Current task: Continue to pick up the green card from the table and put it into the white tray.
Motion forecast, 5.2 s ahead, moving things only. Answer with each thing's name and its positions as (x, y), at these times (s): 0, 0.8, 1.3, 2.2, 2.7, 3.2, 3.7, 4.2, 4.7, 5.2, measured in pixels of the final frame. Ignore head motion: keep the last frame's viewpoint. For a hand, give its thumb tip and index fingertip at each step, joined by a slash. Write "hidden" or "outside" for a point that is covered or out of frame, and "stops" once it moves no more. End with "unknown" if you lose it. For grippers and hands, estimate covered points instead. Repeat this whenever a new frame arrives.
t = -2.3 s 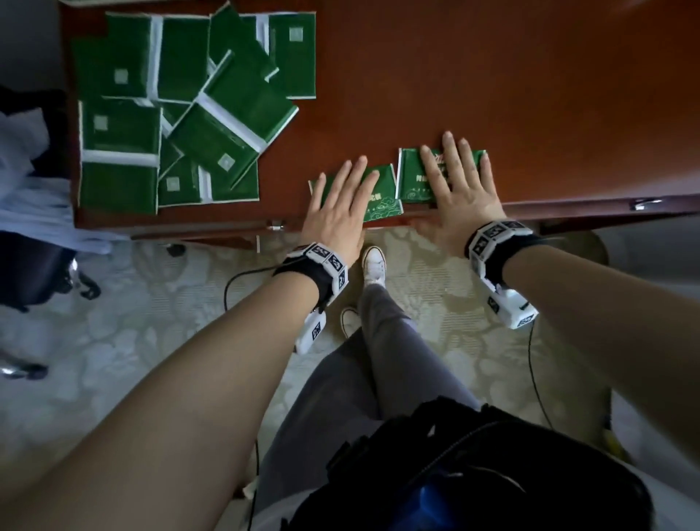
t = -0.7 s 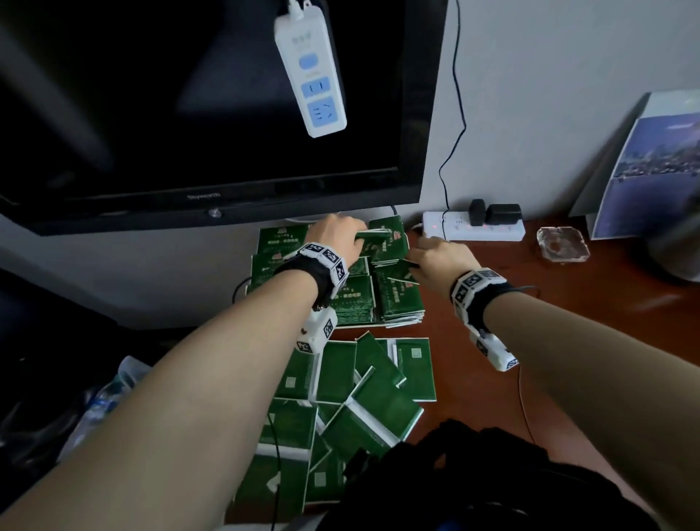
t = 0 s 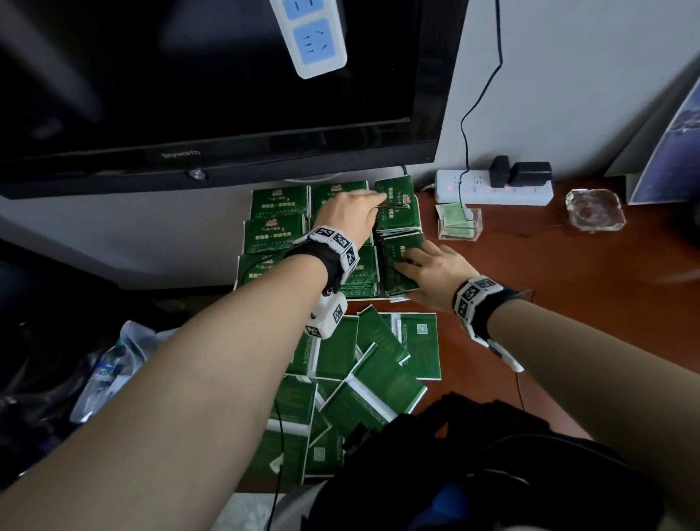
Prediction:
green card: (373, 397) (373, 397) (373, 397) (373, 397) (373, 397) (373, 397) (373, 397) (373, 397) (380, 396) (434, 405)
green card: (412, 344) (412, 344) (412, 344) (412, 344) (412, 344) (412, 344) (412, 344) (412, 344) (419, 340) (492, 363)
left hand: (372, 203)/(385, 190) (382, 221)/(393, 199) (406, 237)/(389, 206) (406, 302)/(401, 233) (403, 300)/(398, 234) (404, 295)/(399, 233) (411, 305)/(398, 235) (387, 343)/(382, 305) (403, 444)/(382, 391) (464, 441)/(434, 393)
right hand: (405, 295)/(396, 261) (413, 229)/(417, 199) (419, 224)/(420, 200) (429, 259)/(426, 261) (418, 262)/(419, 267) (421, 261)/(424, 257) (426, 257)/(434, 240) (455, 327)/(440, 316) (452, 399)/(416, 352) (535, 434)/(503, 373)

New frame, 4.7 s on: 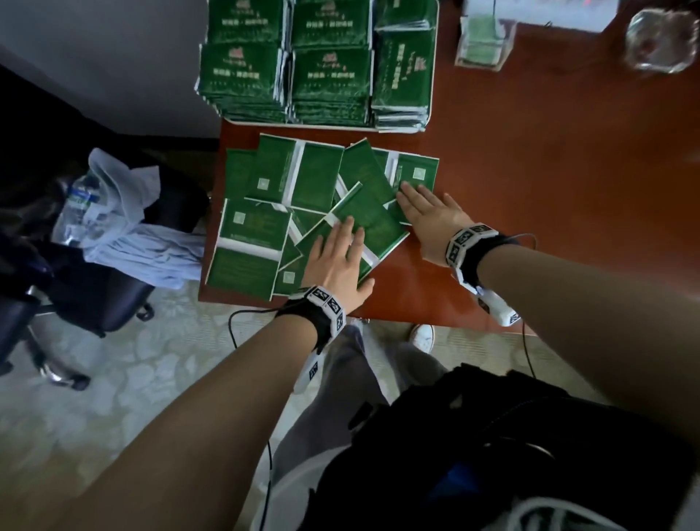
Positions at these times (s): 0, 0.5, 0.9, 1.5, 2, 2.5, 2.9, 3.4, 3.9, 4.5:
green card: (355, 232) (407, 243) (457, 243) (454, 249) (460, 253) (471, 249) (458, 301) (449, 297) (273, 194) (222, 78)
green card: (407, 181) (479, 210) (556, 230) (541, 248) (543, 250) (550, 236) (542, 296) (533, 287) (368, 169) (303, 50)
left hand: (372, 277)/(358, 228) (432, 278)/(412, 234) (487, 272)/(463, 232) (460, 240)/(466, 191) (457, 217)/(465, 197) (497, 260)/(479, 215) (469, 342)/(487, 287) (441, 319)/(432, 302) (229, 219)/(221, 177) (181, 84)/(179, 68)
right hand: (430, 241)/(401, 192) (505, 279)/(489, 221) (568, 302)/(563, 247) (524, 238)/(502, 187) (516, 233)/(522, 201) (538, 261)/(549, 218) (512, 348)/(526, 285) (583, 316)/(549, 288) (456, 213)/(393, 137) (374, 80)/(336, 49)

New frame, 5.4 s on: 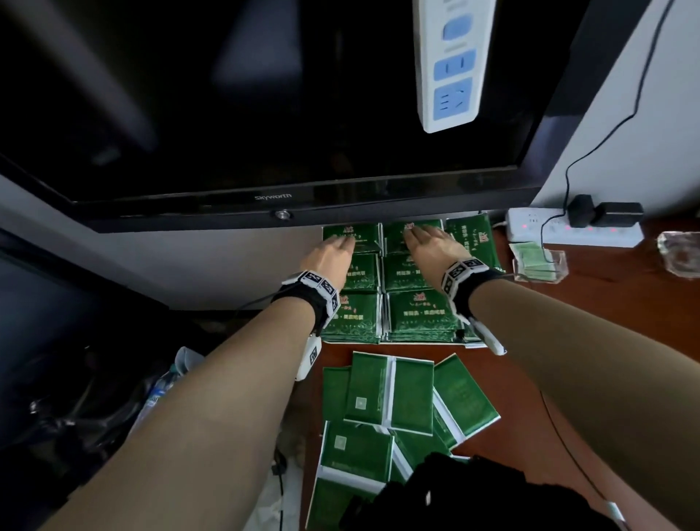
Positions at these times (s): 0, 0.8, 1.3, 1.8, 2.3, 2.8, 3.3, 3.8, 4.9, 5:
green card: (389, 392) (389, 392) (389, 392) (389, 392) (389, 392) (389, 392) (389, 392) (400, 393) (473, 396) (495, 396)
green card: (458, 401) (458, 401) (458, 401) (458, 401) (458, 401) (458, 401) (458, 401) (457, 400) (550, 424) (582, 421)
left hand: (328, 261)/(349, 231) (334, 251)/(346, 222) (340, 257)/(344, 226) (346, 262)/(348, 225) (357, 288)/(355, 254) (376, 412)/(375, 374) (397, 416)/(431, 410) (435, 401)/(441, 390) (489, 376)/(482, 361) (512, 376)/(503, 357)
right hand: (428, 258)/(411, 225) (431, 255)/(413, 227) (418, 248)/(407, 220) (412, 249)/(406, 220) (440, 283)/(425, 256) (492, 406)/(474, 379) (508, 418)/(504, 404) (459, 414)/(486, 385) (595, 416)/(585, 405) (628, 407)/(616, 397)

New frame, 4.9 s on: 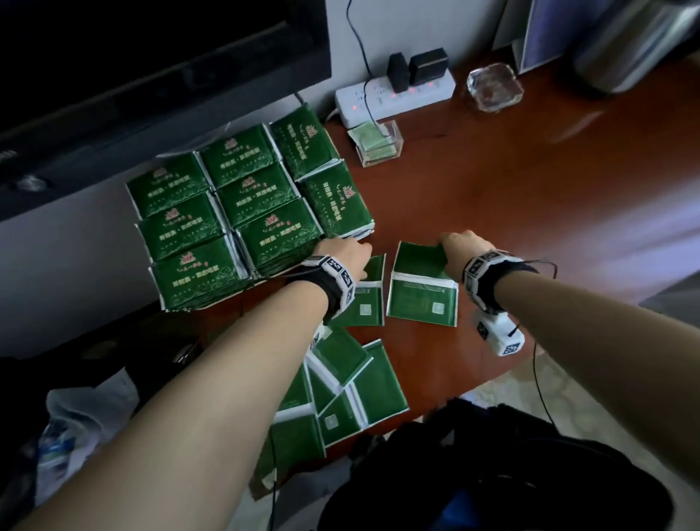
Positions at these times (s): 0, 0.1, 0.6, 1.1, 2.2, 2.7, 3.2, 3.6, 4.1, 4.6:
green card: (359, 291) (377, 282) (421, 276) (460, 343) (432, 397) (190, 431) (137, 342) (160, 242) (185, 224) (180, 227)
green card: (423, 284) (444, 269) (489, 253) (524, 315) (525, 346) (314, 359) (253, 300) (237, 213) (248, 197) (255, 196)
left hand: (363, 268)/(355, 257) (382, 258)/(371, 245) (459, 293)/(421, 258) (511, 378)/(472, 322) (440, 473)/(402, 402) (141, 507)/(135, 434) (83, 388)/(98, 352) (113, 260)/(125, 235) (163, 240)/(171, 196) (176, 254)/(176, 210)
right hand: (452, 261)/(444, 255) (472, 242)/(463, 238) (494, 285)/(468, 230) (519, 367)/(505, 303) (589, 326)/(557, 310) (368, 352)/(352, 333) (295, 290)/(277, 273) (272, 190)/(261, 184) (279, 181)/(242, 169) (283, 206)/(240, 186)

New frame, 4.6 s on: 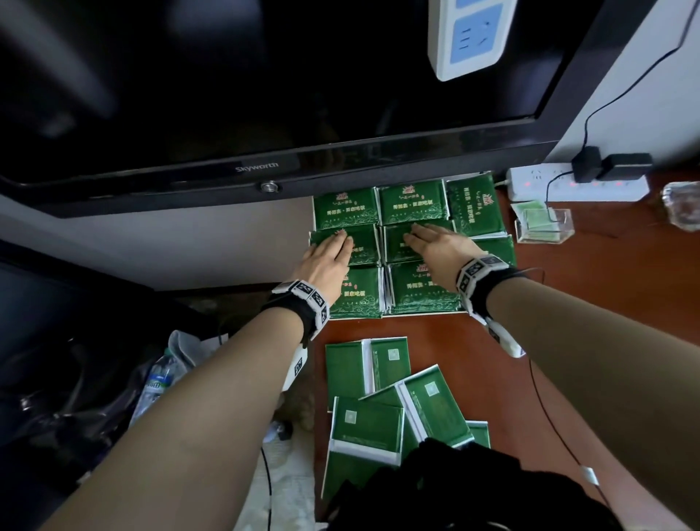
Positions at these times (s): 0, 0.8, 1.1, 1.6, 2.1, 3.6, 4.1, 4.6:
green card: (367, 367) (367, 367) (367, 367) (367, 367) (372, 380) (521, 368) (534, 385) (560, 487)
green card: (420, 409) (420, 409) (420, 409) (420, 409) (414, 412) (612, 385) (622, 387) (652, 493)
left hand: (333, 268)/(347, 232) (353, 277)/(355, 252) (384, 327)/(388, 323) (380, 382)/(404, 364) (380, 369)/(416, 357) (536, 346)/(519, 327) (558, 440)/(534, 369) outside/(569, 479)
right hand: (440, 259)/(406, 228) (431, 267)/(420, 246) (459, 323)/(457, 311) (450, 426)/(468, 411) (419, 422)/(460, 392) (640, 359)/(620, 351) (599, 431)/(600, 367) outside/(624, 467)

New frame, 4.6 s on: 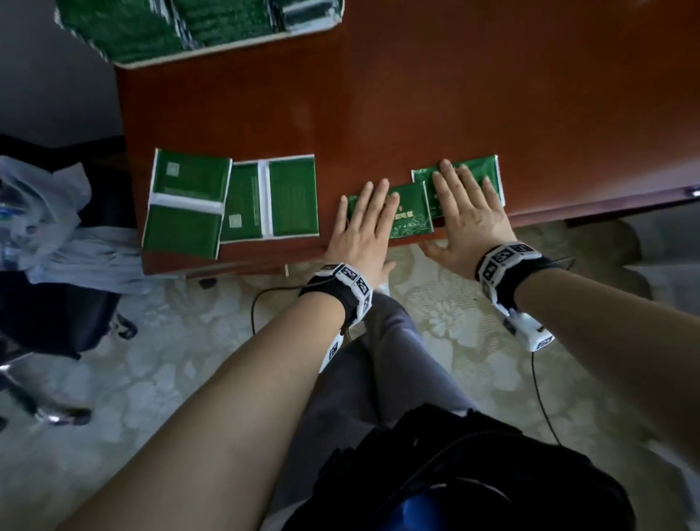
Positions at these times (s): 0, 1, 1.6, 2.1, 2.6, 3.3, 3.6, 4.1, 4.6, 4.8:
green card: (388, 212) (322, 126) outside outside outside outside outside stops
green card: (458, 187) (398, 100) outside outside outside outside outside outside stops
left hand: (396, 265)/(390, 195) (309, 138)/(287, 132) outside outside outside (113, 20)/outside (117, 27)/outside (175, 146)/(185, 112) (184, 183)/(184, 144) (182, 189)/(180, 145)
right hand: (419, 239)/(440, 174) (458, 99)/(421, 96) outside outside outside outside outside (263, 115)/(261, 70) (233, 206)/(228, 168) (232, 210)/(224, 154)

